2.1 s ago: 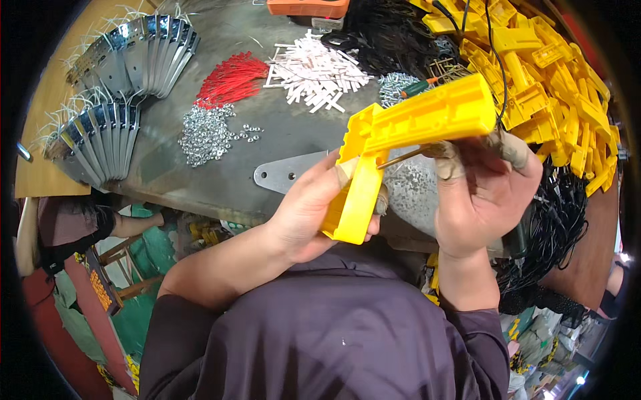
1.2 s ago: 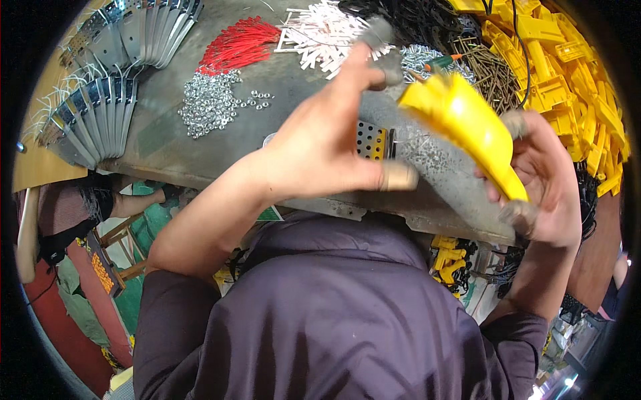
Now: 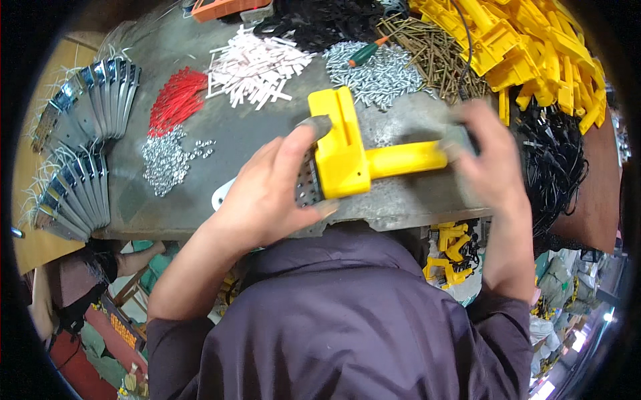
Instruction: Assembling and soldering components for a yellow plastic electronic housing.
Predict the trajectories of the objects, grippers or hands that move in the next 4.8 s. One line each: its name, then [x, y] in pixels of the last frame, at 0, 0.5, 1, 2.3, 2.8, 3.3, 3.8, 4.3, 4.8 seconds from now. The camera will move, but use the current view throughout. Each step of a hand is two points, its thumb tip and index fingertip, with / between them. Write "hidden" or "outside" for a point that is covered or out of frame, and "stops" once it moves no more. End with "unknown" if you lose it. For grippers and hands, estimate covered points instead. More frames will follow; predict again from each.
yellow T-shaped plastic housing: [356, 155] [352, 162] [349, 161] [336, 162] stops
perforated metal heating plate: [306, 180] [296, 185] [307, 194] [298, 201] [296, 200] [296, 202] [301, 201] [262, 191] [262, 191]
dark green electric screwdriver: [461, 142] [536, 164] [461, 127] [466, 125] [465, 122] [465, 124] [465, 122] [488, 129] [482, 151]
left hand: [322, 208]/[310, 126] [318, 207]/[301, 126] [321, 213]/[305, 132] [288, 176]/[284, 125] [287, 178]/[279, 130] [285, 176]/[282, 126] [281, 179]/[290, 156] [206, 150]/[189, 121] [215, 146]/[203, 119]
right hand: [445, 146]/[454, 120] [558, 180]/[537, 133] [506, 113]/[481, 100] [500, 112]/[480, 100] [498, 109]/[477, 95] [498, 111]/[480, 100] [501, 111]/[481, 98] [533, 128]/[508, 101] [525, 150]/[500, 123]

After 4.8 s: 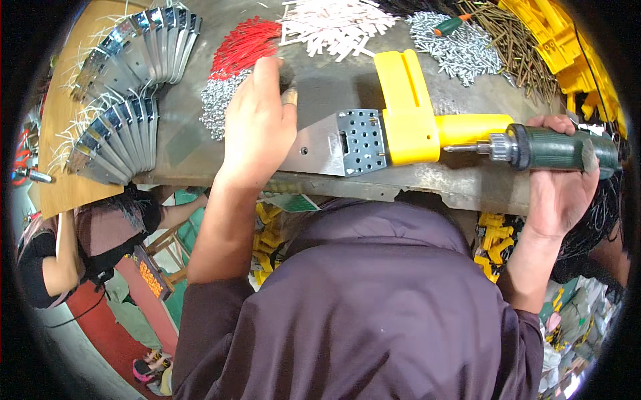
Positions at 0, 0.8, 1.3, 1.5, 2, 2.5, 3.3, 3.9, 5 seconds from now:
yellow T-shaped plastic housing: [423, 125] [423, 125] [423, 125] [424, 122] [382, 82] [361, 102] [409, 139] stops
perforated metal heating plate: [335, 145] [365, 134] [311, 141] [312, 142] [292, 133] [299, 111] [287, 136] stops
dark green electric screwdriver: [553, 149] [540, 139] [545, 132] [550, 143] [556, 125] [567, 151] stops
black power cord: hidden hidden hidden hidden hidden [620, 222] hidden hidden [542, 146]
left hand: [287, 96]/[279, 66] [354, 152]/[366, 131] [394, 163]/[383, 142] [396, 163]/[387, 141] [305, 143]/[270, 109] [298, 109]/[279, 68] [477, 263]/[502, 123] [412, 201]/[433, 159] [423, 135]/[415, 82]
right hand: [591, 156]/[571, 124] [583, 145]/[561, 118] [581, 127]/[553, 100] [575, 140]/[562, 119] [550, 149]/[570, 127] unknown

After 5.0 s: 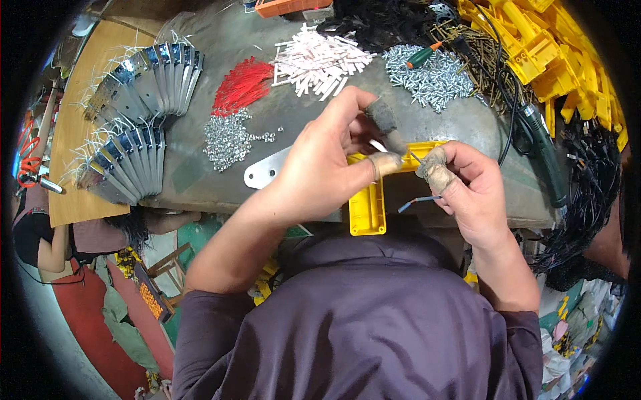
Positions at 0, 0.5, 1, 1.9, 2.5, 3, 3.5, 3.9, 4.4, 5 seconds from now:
black power cord: [504, 155] [498, 153] [497, 154] [488, 169] [499, 164] [506, 160] [506, 155] [503, 162] [489, 160] [485, 169]
white insulating sleeve: [379, 147] [380, 165] [407, 165] hidden hidden hidden hidden hidden hidden hidden
white insulating sleeve: hidden hidden hidden hidden hidden hidden [382, 137] [392, 156] hidden hidden
left hand: [390, 161]/[380, 115] [398, 192]/[382, 127] [382, 180]/[353, 140] [360, 184]/[367, 162] [344, 90]/[338, 62] [351, 95]/[361, 67] [384, 149]/[356, 100] [386, 168]/[357, 120] [380, 190]/[392, 169] [245, 90]/[232, 71]
right hand: [429, 173]/[424, 168] [426, 182]/[426, 170] [425, 181]/[433, 172] [401, 184]/[400, 199] [448, 163]/[454, 207] [442, 179]/[437, 170] [439, 176]/[440, 163] [434, 183]/[438, 173] [402, 189]/[401, 171] [415, 204]/[407, 194]

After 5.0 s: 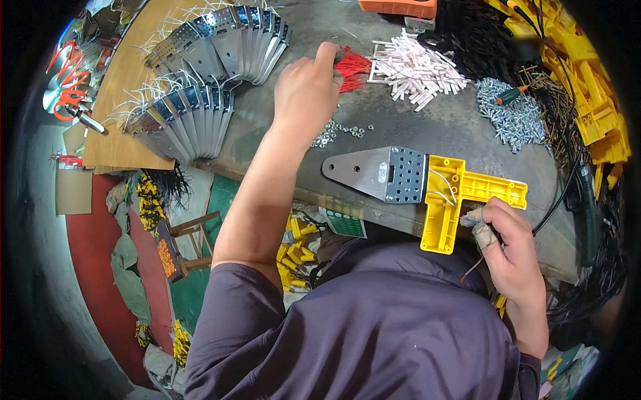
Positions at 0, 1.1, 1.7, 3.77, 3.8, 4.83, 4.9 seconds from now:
black power cord: [546, 218] [575, 195] [578, 191] [537, 197] stops
red-wired indicator LED: hidden [502, 185] [503, 185] [436, 185] [434, 187] [430, 179] [430, 175]
left hand: [338, 79]/[329, 56] [472, 191]/[464, 145] [476, 197]/[457, 158] [437, 201]/[443, 160] [436, 200]/[441, 157] [435, 195]/[442, 148] [435, 195]/[443, 148]
right hand: [481, 234]/[477, 223] [516, 184]/[512, 180] [522, 189]/[522, 175] [468, 211]/[477, 197] [466, 211]/[476, 197] [464, 208]/[467, 190] [465, 207]/[467, 190]

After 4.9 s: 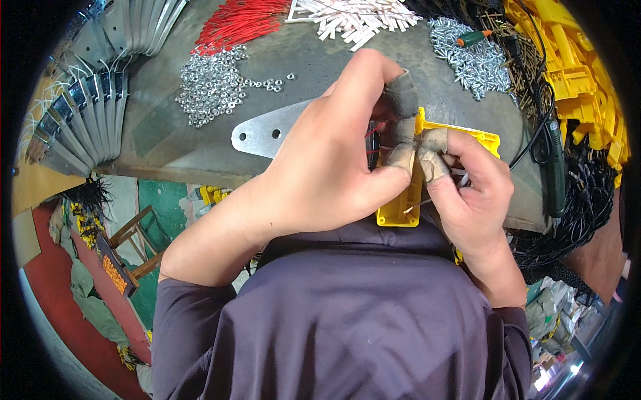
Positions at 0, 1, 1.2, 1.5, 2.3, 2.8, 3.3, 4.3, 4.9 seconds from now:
black power cord: [521, 156] [524, 154] [526, 155] [528, 159] [519, 177] [465, 192] [457, 192] [482, 154] [485, 151]
white insulating sleeve: hidden hidden hidden hidden hidden [457, 194] [444, 195] hidden hidden
red-wired indicator LED: [378, 130] [396, 122] [399, 120] [392, 146] [383, 146] [390, 135] [397, 124] [381, 121] [393, 122]
left hand: [387, 155]/[395, 93] [396, 160]/[429, 98] [401, 159]/[421, 86] [396, 172]/[421, 100] [386, 124]/[390, 56] [399, 124]/[417, 59] [407, 137]/[426, 60] [406, 133]/[412, 71] [401, 142]/[413, 73]
right hand: [426, 165]/[428, 145] [435, 177]/[431, 156] [437, 168]/[440, 147] [437, 169]/[436, 152] [432, 167]/[433, 152] [511, 124]/[461, 102] [460, 142]/[458, 111] [442, 138]/[441, 121] [445, 138]/[447, 125]

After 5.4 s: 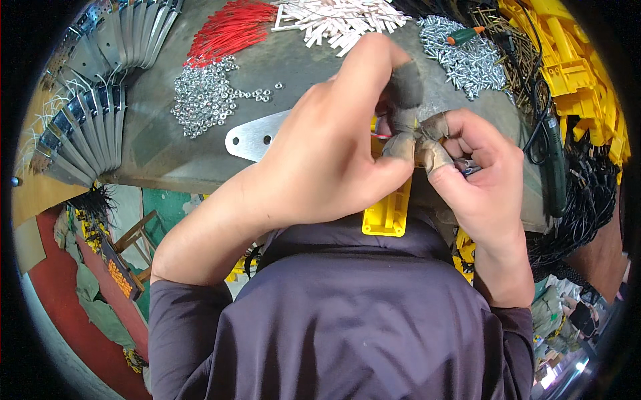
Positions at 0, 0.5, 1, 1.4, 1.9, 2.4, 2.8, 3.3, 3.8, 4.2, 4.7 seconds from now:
yellow T-shaped plastic housing: [395, 198] [395, 198] [383, 165] [392, 145] [382, 147] stops
perforated metal heating plate: [257, 136] [257, 136] [245, 118] [240, 130] [283, 141] stops
black power cord: [469, 168] [529, 155] [491, 193] [494, 158] [497, 170] stops
white insulating sleeve: hidden hidden [443, 179] [452, 119] [459, 121] stops
white insulating sleeve: hidden hidden [434, 188] [445, 127] [453, 131] stops
red-wired indicator LED: [377, 130] [389, 123] [355, 123] [347, 112] [323, 125] stops
black and orange soldering iron: hidden hidden hidden hidden outside [550, 78] [537, 163] [536, 165] [528, 165] [525, 186] [520, 186]
thin solder wire: hidden hidden hidden hidden hidden [317, 87] [310, 87] [312, 91] [315, 100] [323, 126] [323, 128]
left hand: [392, 148]/[403, 79] [404, 141]/[430, 69] [380, 135]/[392, 91] [376, 116]/[371, 71] [337, 27]/[354, 1] [279, 99]/[273, 52] [272, 97]/[248, 64] [278, 103]/[267, 72] [279, 110]/[267, 70] [289, 131]/[303, 120] [296, 136]/[276, 93]
right hand: [428, 162]/[429, 137] [443, 150]/[441, 123] [462, 203]/[488, 128] [485, 168]/[494, 120] outside [595, 84]/[573, 63] [608, 208]/[582, 165] [605, 209]/[578, 163] [601, 212]/[581, 174] [592, 240]/[580, 204] [581, 234]/[572, 202]

